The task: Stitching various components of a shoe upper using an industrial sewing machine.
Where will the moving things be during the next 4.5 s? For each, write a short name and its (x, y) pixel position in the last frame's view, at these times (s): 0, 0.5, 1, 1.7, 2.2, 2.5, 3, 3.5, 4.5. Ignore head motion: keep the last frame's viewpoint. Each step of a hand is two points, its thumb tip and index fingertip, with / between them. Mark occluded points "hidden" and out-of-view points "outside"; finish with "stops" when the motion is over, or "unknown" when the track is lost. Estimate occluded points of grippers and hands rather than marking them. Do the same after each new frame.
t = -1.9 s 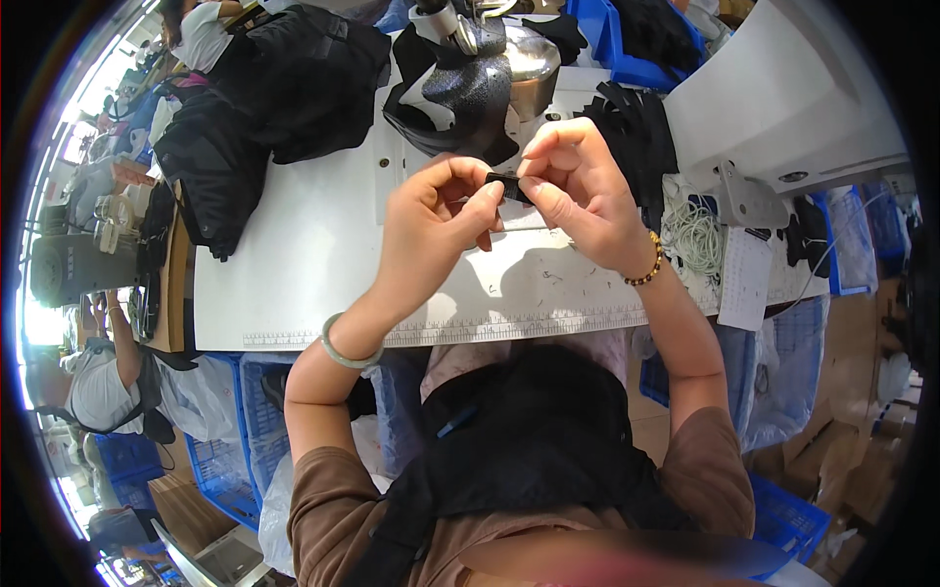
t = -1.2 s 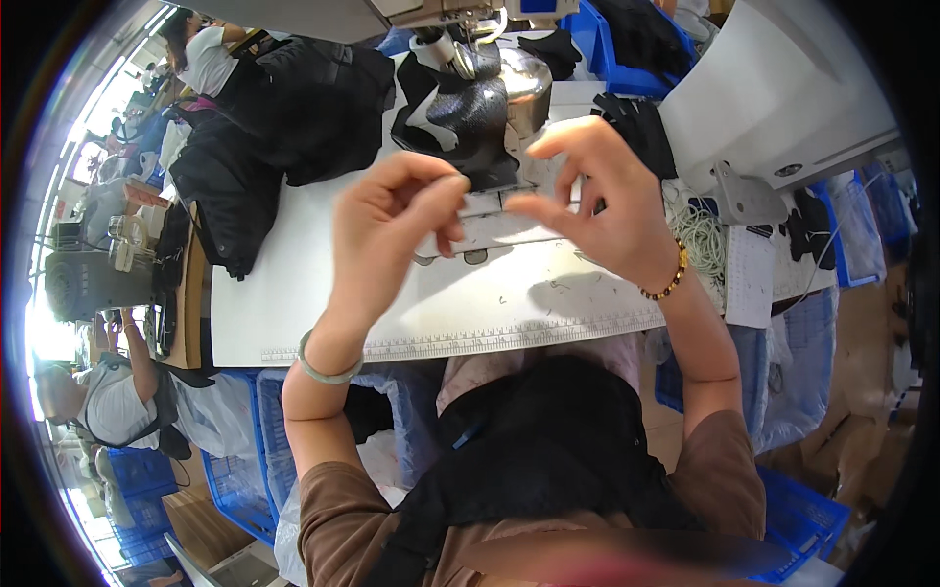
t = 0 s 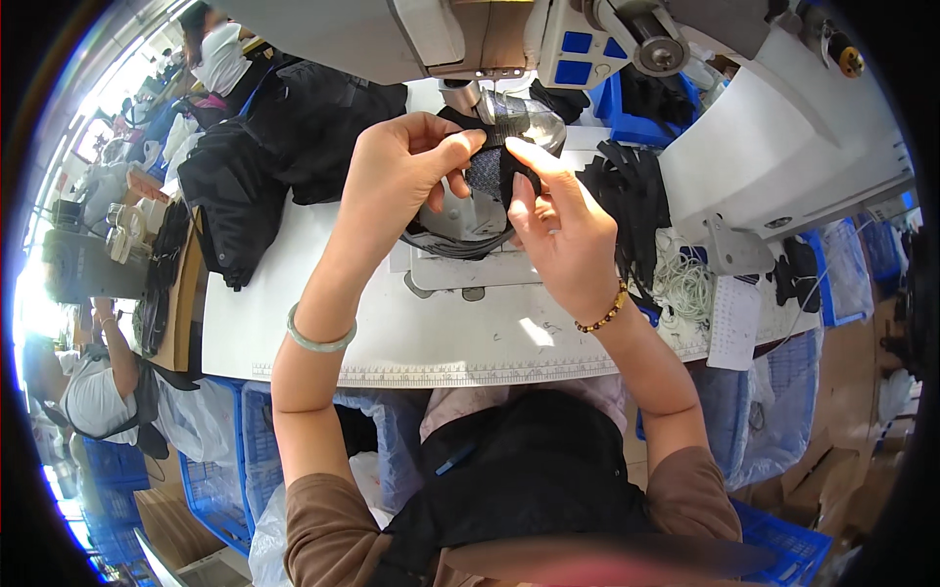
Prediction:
black and grey shoe upper: (477, 191) (476, 193) (481, 186) (471, 181) (472, 181) (472, 181) (474, 201) (487, 201) (344, 247)
left hand: (474, 136)/(466, 153) (476, 139)/(463, 156) (475, 138)/(465, 159) (464, 127)/(474, 135) (464, 129)/(472, 132) (464, 128)/(472, 131) (462, 103)/(460, 123) (459, 125)/(463, 135) (253, 258)/(253, 252)
right hand: (510, 198)/(514, 151) (510, 201)/(512, 155) (517, 197)/(511, 159) (503, 200)/(504, 149) (502, 198)/(503, 150) (506, 196)/(504, 149) (520, 186)/(549, 164) (524, 215)/(553, 207) (384, 238)/(391, 226)

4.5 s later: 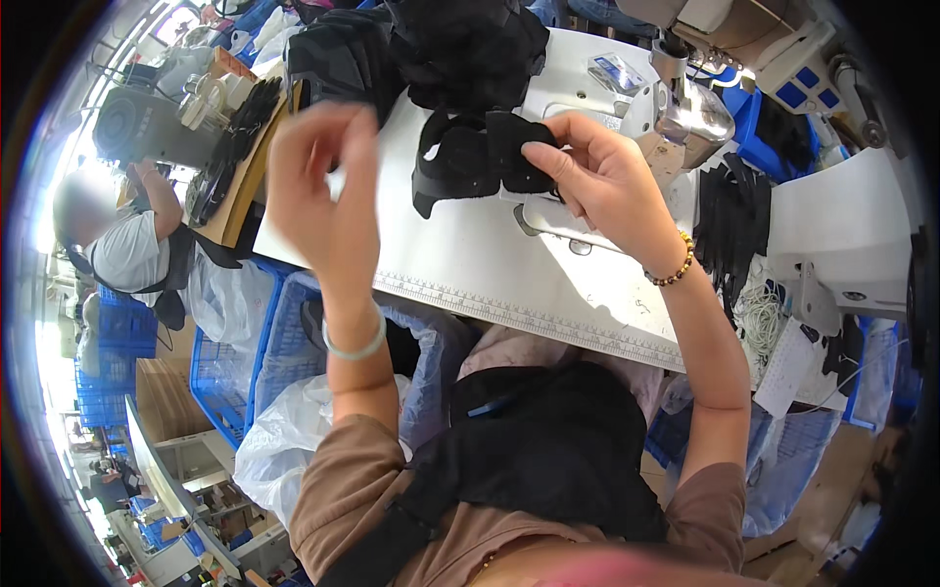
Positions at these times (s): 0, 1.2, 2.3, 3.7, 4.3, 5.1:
black and grey shoe upper: (482, 156) (440, 183) (456, 183) (313, 99) (345, 91) (345, 91)
black and grey shoe upper: (467, 51) (467, 51) (467, 51) (467, 51) (451, 18) outside
short black webbing strip: hidden (477, 201) (476, 239) hidden hidden hidden
left hand: (381, 132)/(382, 126) (463, 200)/(472, 193) (460, 245)/(484, 265) (276, 80)/(275, 79) outside outside
right hand: (529, 161)/(533, 152) (506, 237)/(476, 222) (493, 244)/(493, 238) (310, 200)/(310, 193) (481, 258)/(467, 249) (536, 237)/(528, 214)

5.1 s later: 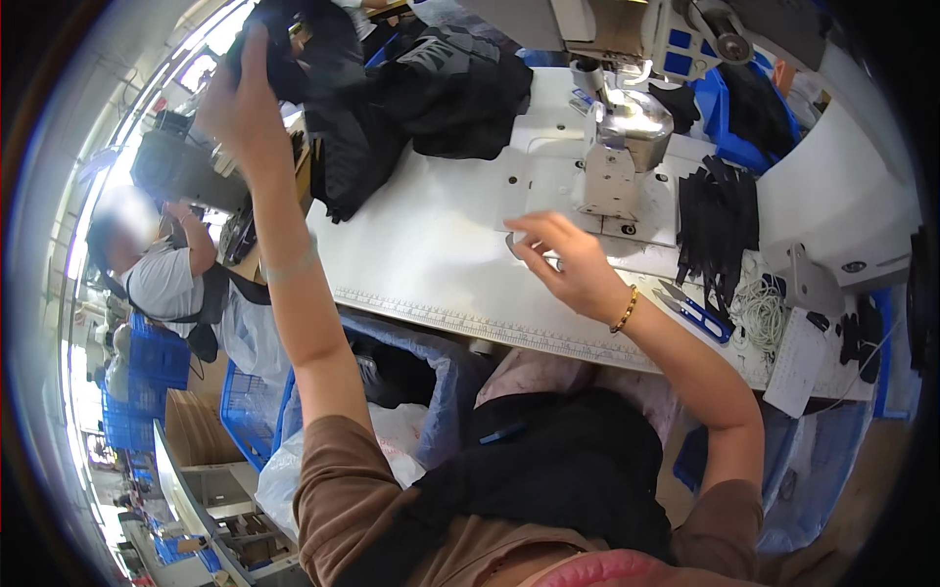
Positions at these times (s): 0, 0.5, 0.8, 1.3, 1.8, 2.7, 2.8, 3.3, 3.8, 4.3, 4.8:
black and grey shoe upper: (305, 51) (553, 158) (575, 156) stops
short black webbing strip: hidden hidden hidden hidden hidden (600, 212) (599, 215) (601, 231) (595, 222) (624, 234) (567, 201)
left hand: (247, 48)/(240, 45) (549, 91)/(547, 110) (572, 89)/(584, 84) (563, 198)/(559, 182) (586, 268)/(614, 260) (592, 224)/(596, 202) (591, 224)/(595, 204) (591, 224)/(593, 214) (585, 214)/(585, 211) (601, 235)/(605, 238) (551, 198)/(554, 199)
right hand: (516, 258)/(506, 238) (589, 175)/(585, 191) (612, 165)/(605, 175) (688, 201)/(688, 198) (714, 243)/(720, 243) (610, 224)/(612, 214) (609, 224)/(612, 215) (607, 226)/(614, 213) (603, 240)/(612, 213) (625, 247)/(623, 211) (631, 220)/(657, 189)

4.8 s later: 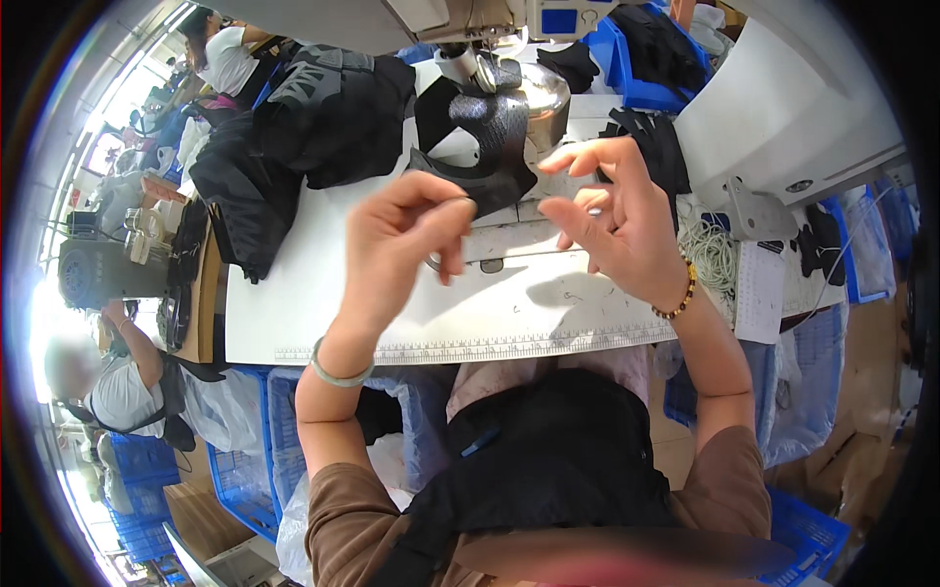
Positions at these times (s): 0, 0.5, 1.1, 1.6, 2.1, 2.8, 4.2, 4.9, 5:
black and grey shoe upper: (477, 144) (479, 183) (475, 175) (465, 171) (468, 171) (466, 174) (471, 183) (482, 185) (481, 185)
short black webbing strip: (477, 205) (498, 125) (491, 109) (491, 107) (497, 109) (497, 107) hidden hidden hidden
left hand: (460, 208)/(463, 207) (476, 112)/(476, 123) (471, 104)/(467, 128) (479, 99)/(475, 120) (482, 103)/(480, 122) (478, 97)/(482, 113) (470, 93)/(460, 110) (467, 98)/(477, 109) (466, 96)/(476, 108)
right hand: (551, 212)/(574, 169) (517, 149)/(554, 148) (513, 164)/(512, 115) (519, 161)/(510, 115) (521, 158)/(513, 119) (517, 157)/(517, 112) (517, 158)/(532, 114) (531, 155)/(563, 133) (538, 150)/(570, 130)

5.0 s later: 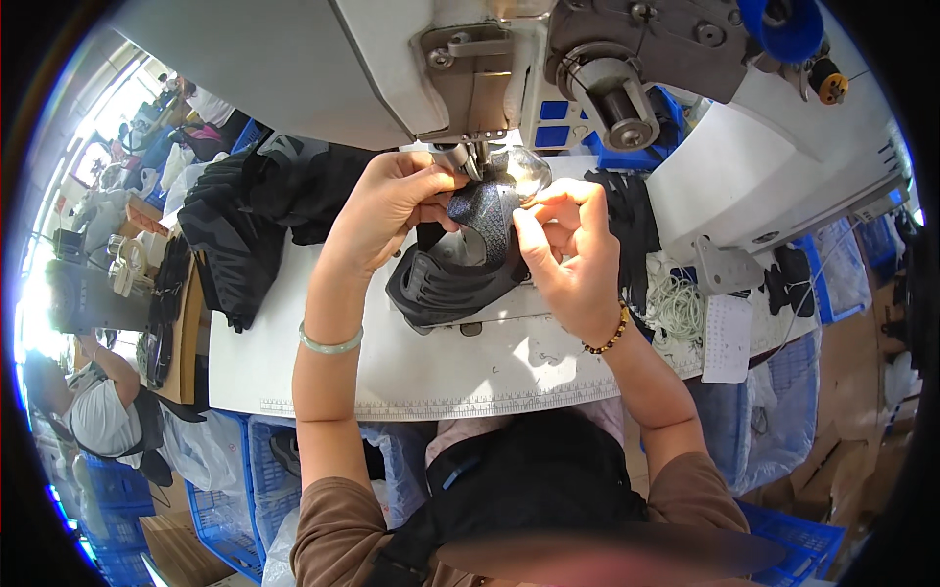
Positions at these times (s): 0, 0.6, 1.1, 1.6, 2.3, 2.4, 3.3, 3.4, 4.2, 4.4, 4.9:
black and grey shoe upper: (463, 257) (393, 310) (346, 303) (341, 303) (332, 320) (341, 324) (373, 321) (349, 350) (244, 236) (249, 237) (246, 247)
black and grey shoe upper: (301, 179) (301, 179) (301, 179) (301, 179) (301, 179) (301, 179) (301, 179) (301, 179) (301, 179) (301, 179) (224, 170)
short black webbing strip: hidden hidden hidden (366, 320) (367, 332) (374, 333) (405, 399) (390, 437) hidden hidden hidden
left hand: (450, 170)/(459, 181) (374, 290)/(374, 282) (351, 338)/(374, 337) (357, 320)/(364, 317) (355, 339)/(375, 326) (362, 350)/(390, 351) (299, 365)/(336, 346) (283, 359)/(305, 342) (195, 259)/(200, 256) (174, 211)/(170, 210) (206, 164)/(203, 164)
right hand: (516, 226)/(546, 206) (405, 270)/(382, 239) (359, 297)/(363, 278) (411, 337)/(363, 345) (387, 327)/(371, 303) (389, 325)/(379, 314) (399, 392)/(384, 380) (406, 424)/(388, 420) (248, 347)/(246, 334) (259, 346)/(259, 340) (397, 358)/(379, 342)

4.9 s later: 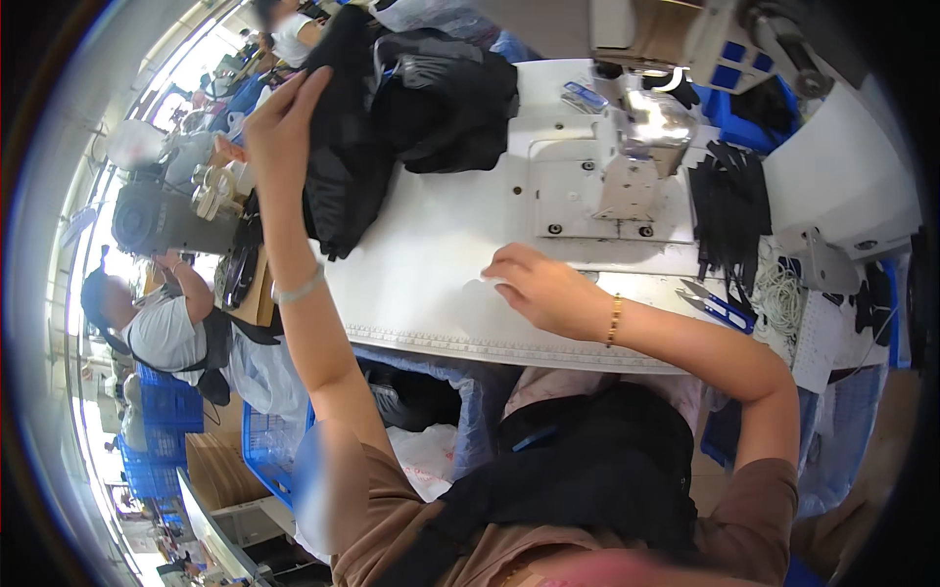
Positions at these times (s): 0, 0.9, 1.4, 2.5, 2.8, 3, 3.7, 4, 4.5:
black and grey shoe upper: (341, 85) (602, 156) (592, 164) stops
short black webbing strip: hidden hidden hidden (682, 250) (676, 244) (668, 242) (661, 238) (661, 258) (657, 243)
left hand: (320, 79)/(315, 82) (578, 101)/(583, 108) (570, 202)/(576, 188) (659, 239)/(678, 224) (666, 247)/(673, 226) (661, 244)/(664, 226) (651, 233)/(654, 226) (642, 257)/(643, 259) (634, 245)/(634, 250)
right hand: (505, 296)/(488, 276) (637, 170)/(627, 171) (745, 252)/(756, 243) (693, 260)/(685, 257) (686, 247)/(683, 238) (677, 246)/(676, 238) (665, 249)/(679, 228) (679, 256)/(669, 220) (661, 269)/(663, 234)

